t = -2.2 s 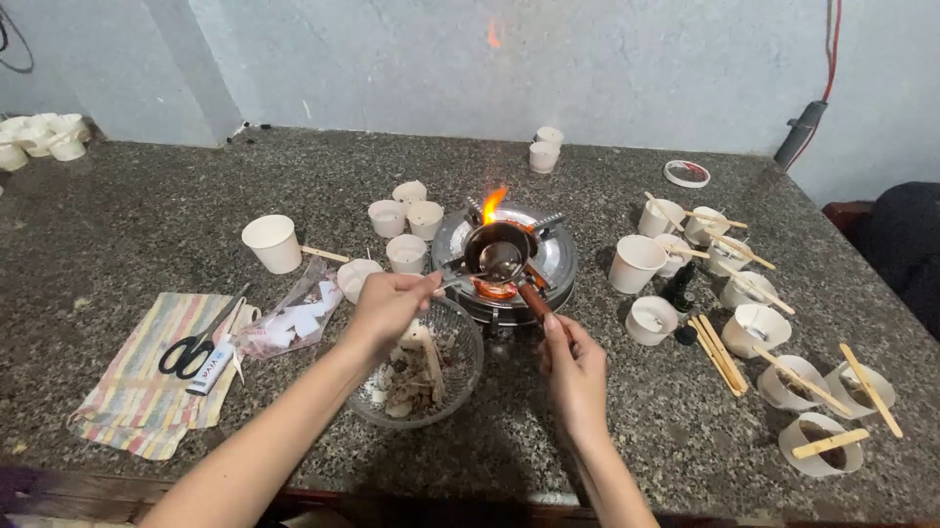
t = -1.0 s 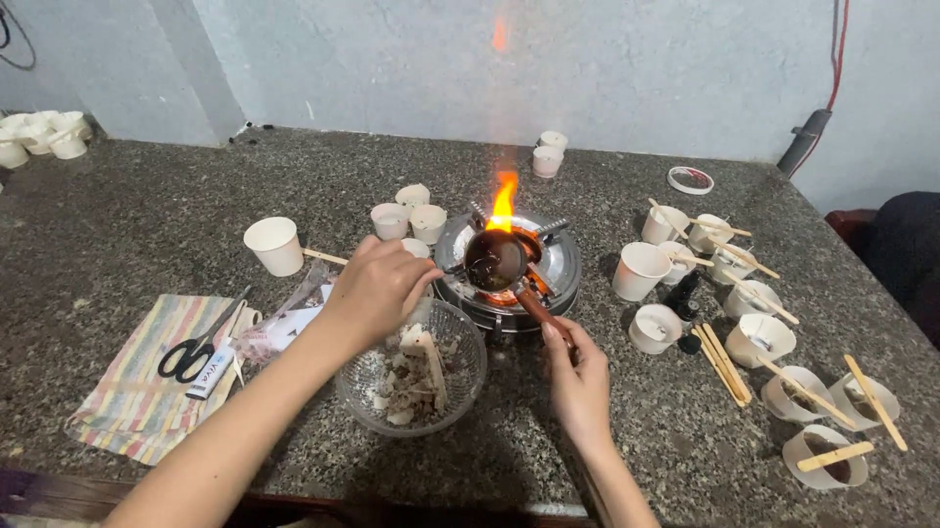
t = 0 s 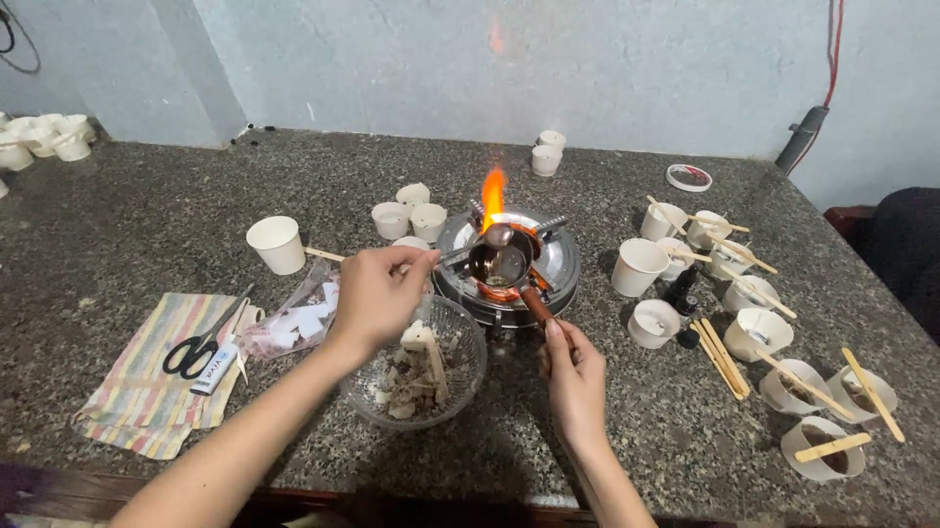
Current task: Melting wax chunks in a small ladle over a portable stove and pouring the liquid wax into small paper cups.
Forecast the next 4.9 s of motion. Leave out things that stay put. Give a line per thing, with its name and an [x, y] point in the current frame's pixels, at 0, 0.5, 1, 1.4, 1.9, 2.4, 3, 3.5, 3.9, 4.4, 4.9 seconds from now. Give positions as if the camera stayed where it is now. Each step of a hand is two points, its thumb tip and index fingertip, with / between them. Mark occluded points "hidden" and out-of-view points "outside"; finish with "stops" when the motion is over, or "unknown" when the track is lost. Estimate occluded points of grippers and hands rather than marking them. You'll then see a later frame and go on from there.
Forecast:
small metal ladle with wooden handle: [508, 270] [507, 272] [505, 277] [504, 277] [507, 274] [501, 276] [505, 271] [504, 246] [508, 238] [505, 239] [511, 246]
metal spoon: [458, 252] [460, 282] [454, 286] [452, 271] [455, 266] [447, 272] [451, 264] [460, 238] [478, 221] [483, 219] [489, 216]
left hand: [435, 253]/[446, 279] [450, 287]/[452, 279] [438, 281]/[441, 304] [426, 278]/[434, 287] [440, 276]/[442, 267] [437, 278]/[431, 281] [430, 264]/[431, 279] [454, 235]/[446, 240] [476, 223]/[468, 223] [512, 202]/[505, 206] [500, 185]/[490, 201]
right hand: [552, 326]/[536, 321] [551, 332]/[541, 318] [549, 332]/[539, 321] [549, 331]/[533, 331] [552, 333]/[538, 323] [546, 330]/[535, 319] [549, 324]/[535, 315] [538, 294]/[536, 292] [542, 275]/[531, 278] [541, 277]/[530, 279] [556, 278]/[537, 285]

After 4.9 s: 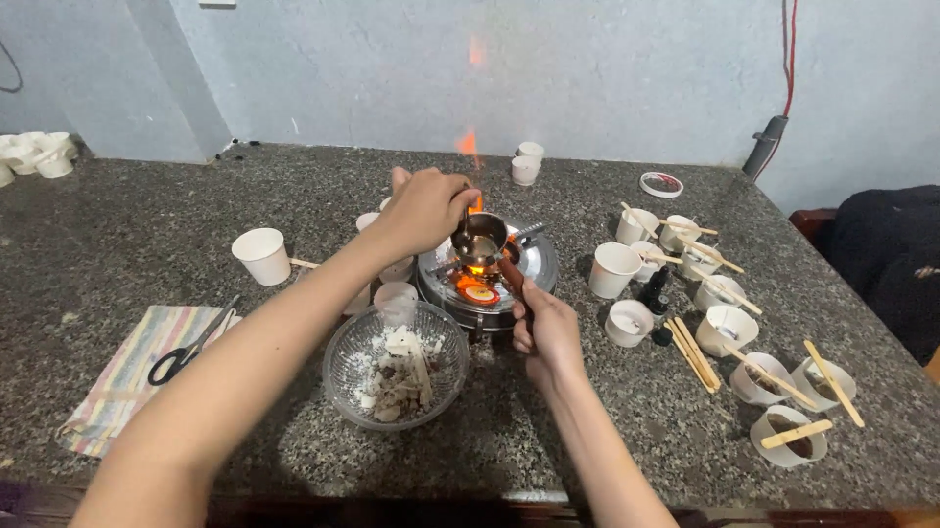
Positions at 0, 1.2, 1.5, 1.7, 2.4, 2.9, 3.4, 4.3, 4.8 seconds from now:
small metal ladle with wooden handle: [488, 251] [481, 247] [482, 232] [477, 227] [481, 222] [482, 262] [470, 279] [472, 282] [481, 272]
metal spoon: [466, 223] [460, 233] [459, 220] [451, 213] [457, 211] [451, 243] [453, 265] [440, 258] [428, 257]
left hand: [475, 193]/[466, 209] [464, 217]/[464, 224] [456, 208]/[454, 221] [450, 195]/[451, 206] [453, 202]/[456, 207] [449, 226]/[450, 242] [456, 249]/[463, 260] [435, 249]/[433, 271] [418, 238]/[431, 247]
right hand: [531, 280]/[514, 288] [521, 276]/[509, 281] [515, 266]/[504, 269] [513, 259]/[501, 269] [514, 264]/[501, 270] [524, 292]/[506, 306] [519, 305]/[504, 316] [521, 315]/[507, 314] [526, 312]/[513, 312]

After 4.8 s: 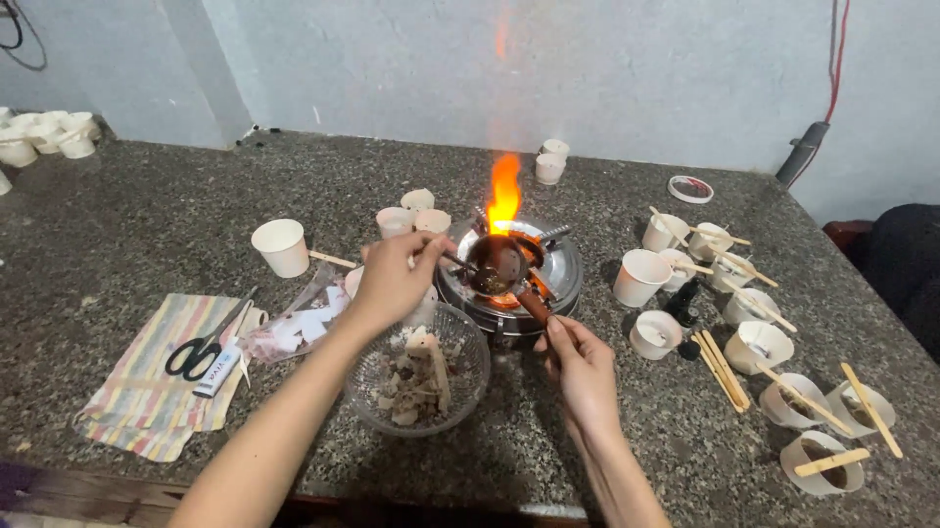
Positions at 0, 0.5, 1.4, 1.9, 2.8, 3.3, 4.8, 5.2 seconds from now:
metal spoon: [454, 260] [451, 245] [460, 277] [464, 235] [452, 256] [458, 227] [462, 271] [415, 255]
left hand: [445, 239]/[457, 248] [421, 230]/[440, 235] [428, 266]/[446, 270] [432, 226]/[455, 228] [415, 250]/[438, 251] [432, 223]/[455, 228] [449, 264]/[466, 267] [365, 248]/[388, 251]
right hand: [553, 321]/[539, 320] [551, 321]/[537, 319] [549, 325]/[540, 327] [546, 333]/[529, 343] [540, 324]/[521, 344] [539, 321]/[521, 335] stops

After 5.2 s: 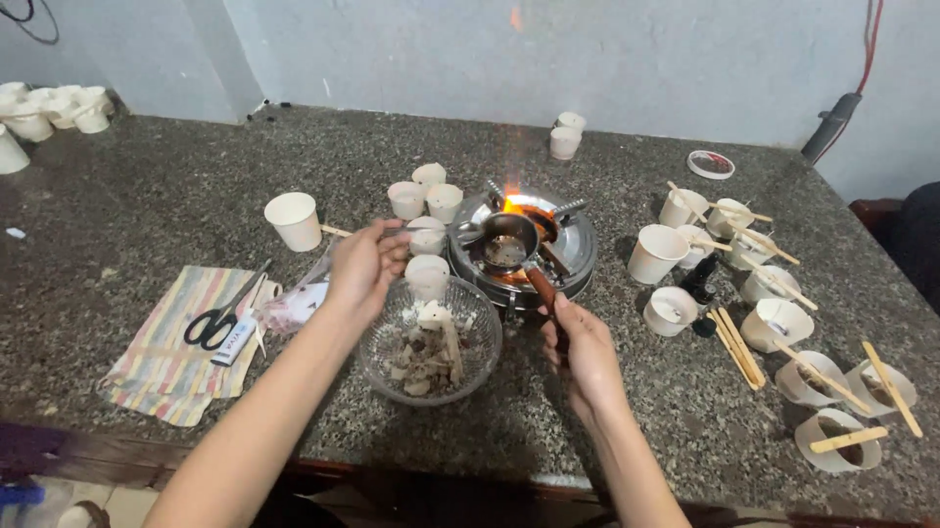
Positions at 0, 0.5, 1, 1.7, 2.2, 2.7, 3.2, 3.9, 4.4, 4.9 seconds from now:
small metal ladle with wooden handle: [515, 255] [520, 260] [516, 265] [503, 268] [517, 256] [520, 230] [520, 226] [510, 246] stops
metal spoon: [427, 229] [369, 313] [385, 336] [396, 272] [472, 213] [480, 209] [492, 206] [489, 218] [495, 233] [489, 225]
spoonful of white wax chunks: hidden hidden hidden [441, 297] [507, 253] [507, 220] [510, 219] [504, 235] [507, 245] [498, 245]
left hand: [377, 221]/[400, 224] [352, 278]/[368, 304] [367, 301]/[381, 322] [371, 236]/[386, 253] [456, 195]/[475, 209] [470, 189]/[480, 205] [500, 199]/[504, 209] [498, 205]/[482, 228] [508, 217]/[481, 250] [501, 204]/[494, 221]
right hand: [560, 292]/[540, 311] [564, 302]/[543, 317] [561, 305]/[541, 321] [550, 309]/[531, 327] [563, 300]/[540, 315] [560, 274]/[539, 285] [560, 268]/[541, 282] [543, 299]/[527, 307] [555, 299]/[535, 307] [551, 300]/[539, 307]

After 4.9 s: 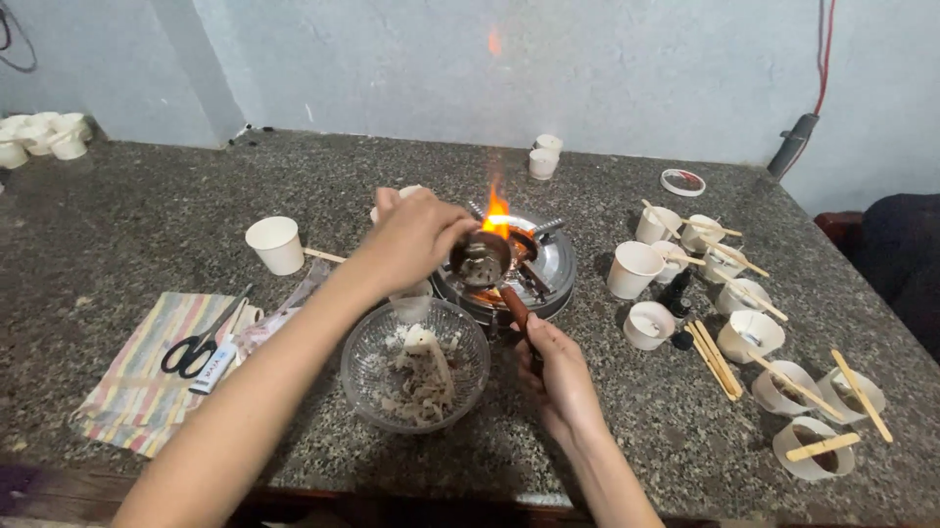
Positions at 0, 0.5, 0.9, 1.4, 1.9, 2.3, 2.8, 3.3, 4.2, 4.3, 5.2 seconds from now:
metal spoon: [466, 248] [475, 259] [467, 249] [475, 241] [461, 228] [467, 233] [459, 235] [461, 237] [468, 226] [458, 231] [445, 207]
left hand: [476, 228]/[471, 244] [479, 245]/[471, 266] [470, 233]/[470, 250] [477, 224]/[484, 244] [456, 207]/[459, 223] [465, 211]/[470, 223] [458, 214]/[456, 236] [465, 216]/[464, 236] [467, 209]/[467, 225] [453, 208]/[458, 228] [399, 188]/[430, 197]
right hand: [529, 319]/[518, 327] [536, 315]/[519, 321] [538, 315]/[517, 323] [537, 311]/[517, 320] [536, 309]/[514, 323] [534, 307]/[511, 318] [532, 304]/[511, 308] [533, 300]/[509, 310] [535, 305]/[517, 305] [535, 306]/[519, 306] [536, 305]/[512, 306]

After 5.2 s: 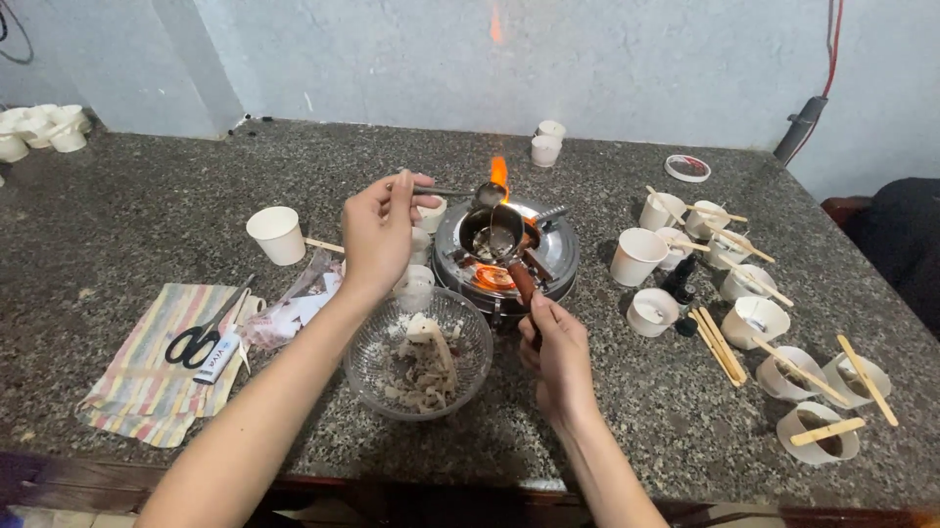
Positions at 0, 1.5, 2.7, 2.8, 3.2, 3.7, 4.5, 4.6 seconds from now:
metal spoon: [448, 192] [440, 175] [443, 190] [442, 177] [453, 235] [446, 246] [456, 186] [467, 185]
left hand: [401, 173]/[432, 182] [397, 157]/[429, 170] [384, 169]/[421, 179] [385, 160]/[421, 167] [440, 224]/[454, 230] [418, 234]/[441, 244] [426, 177]/[449, 186] [441, 181]/[463, 188]
right hand: [540, 292]/[515, 293] [534, 297]/[510, 293] [536, 291]/[516, 294] [538, 292]/[515, 297] [534, 291]/[518, 289] [535, 291]/[526, 289] [538, 280]/[521, 284] [535, 273]/[519, 274]

